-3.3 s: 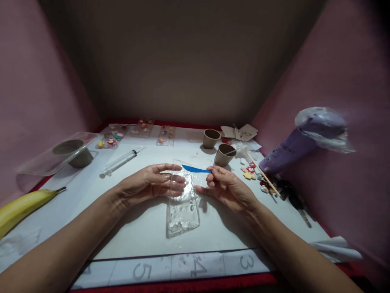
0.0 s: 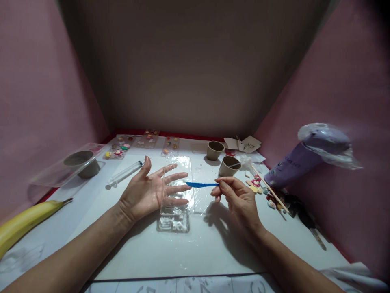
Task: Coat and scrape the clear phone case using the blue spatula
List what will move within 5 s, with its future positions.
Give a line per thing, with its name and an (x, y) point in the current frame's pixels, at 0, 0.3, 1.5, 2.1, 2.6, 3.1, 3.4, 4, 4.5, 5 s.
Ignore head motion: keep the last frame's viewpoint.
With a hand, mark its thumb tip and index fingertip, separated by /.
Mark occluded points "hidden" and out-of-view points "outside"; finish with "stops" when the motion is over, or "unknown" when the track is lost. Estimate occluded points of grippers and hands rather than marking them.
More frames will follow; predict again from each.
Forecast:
blue plastic spatula: (203, 185) (201, 188) (196, 202) (197, 201) (196, 203) (199, 200) (203, 194) (200, 192) (204, 180) (204, 182)
right hand: (221, 181)/(217, 181) (218, 184)/(214, 184) (214, 193)/(209, 194) (213, 191)/(210, 192) (213, 192)/(209, 194) (215, 191)/(210, 192) (220, 186)/(217, 186) (217, 186)/(213, 186) (221, 178)/(217, 178) (221, 180)/(217, 180)

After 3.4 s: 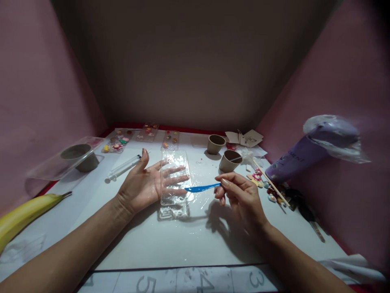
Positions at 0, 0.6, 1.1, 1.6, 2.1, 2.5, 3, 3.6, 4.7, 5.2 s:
clear phone case: (175, 176) (176, 177) (177, 179) (177, 181) (179, 182) (177, 184) (178, 184) (178, 183) stops
blue plastic spatula: (204, 188) (200, 186) (204, 173) (205, 176) (206, 172) (204, 177) (204, 174) (206, 173) (206, 175) (202, 178)
left hand: (150, 149)/(173, 157) (152, 150)/(176, 157) (152, 151)/(180, 159) stops
right hand: (221, 180)/(217, 180) (218, 180)/(213, 180) (221, 172)/(218, 172) (222, 174)/(218, 173) (223, 171)/(219, 171) (220, 173)/(216, 174) (221, 172)/(217, 173) (224, 171)/(220, 171) (223, 172)/(220, 172) (220, 175)/(216, 175)

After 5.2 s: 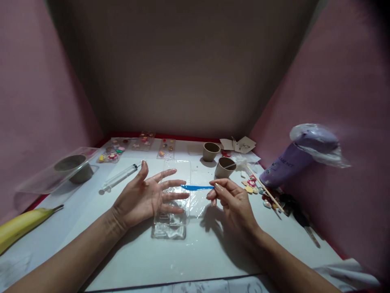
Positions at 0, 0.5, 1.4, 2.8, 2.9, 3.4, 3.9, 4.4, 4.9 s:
clear phone case: (173, 190) (175, 198) (175, 200) (176, 210) (176, 210) (176, 207) (175, 204) (174, 202) (174, 201)
blue plastic spatula: (198, 187) (204, 175) (202, 178) (207, 167) (202, 170) (202, 169) (202, 168) (208, 169) (209, 167)
left hand: (149, 162)/(178, 169) (149, 163)/(183, 174) (151, 165)/(185, 177) (156, 166)/(188, 182) stops
right hand: (215, 184)/(211, 184) (222, 177)/(218, 176) (219, 179)/(216, 179) (225, 167)/(221, 166) (220, 166)/(217, 167) (216, 164)/(214, 166) (218, 166)/(215, 165) (225, 167)/(221, 166) (225, 167)/(221, 166)

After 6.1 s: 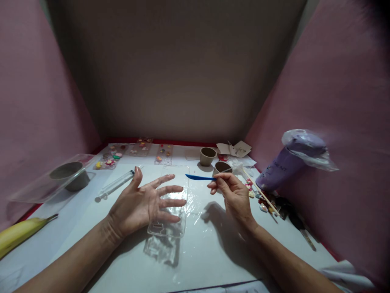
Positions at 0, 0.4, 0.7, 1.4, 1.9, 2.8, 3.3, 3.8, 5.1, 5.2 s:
clear phone case: (169, 199) (169, 200) (170, 200) (173, 207) (174, 211) (175, 211) (175, 212) (173, 208) (171, 200) (171, 199)
blue plastic spatula: (202, 178) (204, 175) (201, 179) (191, 179) (185, 176) (190, 171) (191, 170) (191, 178) (191, 180) (188, 185)
right hand: (218, 177)/(215, 177) (219, 176)/(217, 176) (217, 178)/(214, 178) (209, 179)/(206, 179) (202, 176)/(198, 175) (207, 171)/(203, 170) (207, 170)/(205, 169) (208, 177)/(205, 176) (208, 192)/(200, 187) (206, 198)/(195, 194)

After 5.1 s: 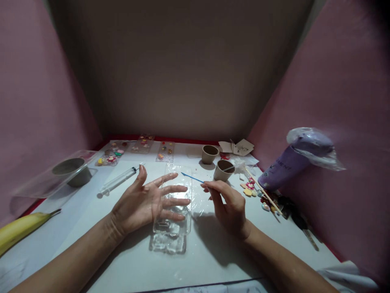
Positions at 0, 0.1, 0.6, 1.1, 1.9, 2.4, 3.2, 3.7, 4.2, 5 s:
clear phone case: (173, 198) (173, 197) (172, 197) (172, 199) (170, 191) (169, 189) (171, 192) (171, 192) (168, 186) (168, 187)
blue plastic spatula: (194, 178) (191, 183) (191, 184) (195, 178) (194, 188) (195, 187) (192, 180) (189, 182) (195, 183) (197, 182)
left hand: (147, 165)/(179, 173) (146, 165)/(179, 173) (146, 165)/(178, 172) (146, 165)/(180, 174) (144, 164)/(173, 169) (141, 163)/(171, 168) (143, 163)/(172, 169) (139, 162)/(172, 167) (134, 160)/(168, 164) (138, 162)/(169, 166)
right hand: (211, 190)/(203, 185) (209, 196)/(198, 192) (211, 201)/(200, 194) (213, 195)/(202, 189) (213, 188)/(209, 187) (210, 184)/(208, 184) (209, 186)/(206, 185) (203, 188)/(201, 188) (209, 185)/(208, 186) (214, 182)/(211, 182)

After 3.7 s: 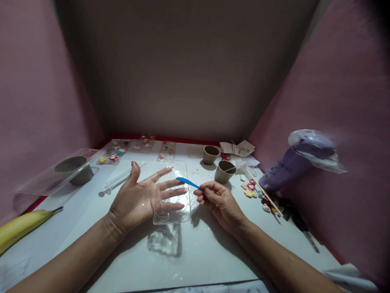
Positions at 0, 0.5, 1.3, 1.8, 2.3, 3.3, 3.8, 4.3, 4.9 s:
blue plastic spatula: (190, 182) (195, 183) (198, 182) (199, 185) (199, 182) (198, 184) (198, 181) (198, 186) (187, 210)
left hand: (140, 161)/(173, 167) (136, 159)/(169, 164) (139, 161)/(170, 165) (141, 162)/(173, 166) (143, 163)/(174, 168) (148, 164)/(177, 171) (148, 164)/(177, 171) (147, 164)/(173, 171) (140, 162)/(164, 170)
right hand: (204, 188)/(202, 188) (209, 185)/(208, 186) (214, 182)/(212, 182) (215, 180)/(212, 181) (215, 179)/(212, 178) (214, 180)/(210, 181) (214, 179)/(211, 178) (213, 182)/(210, 182) (202, 198)/(198, 200)

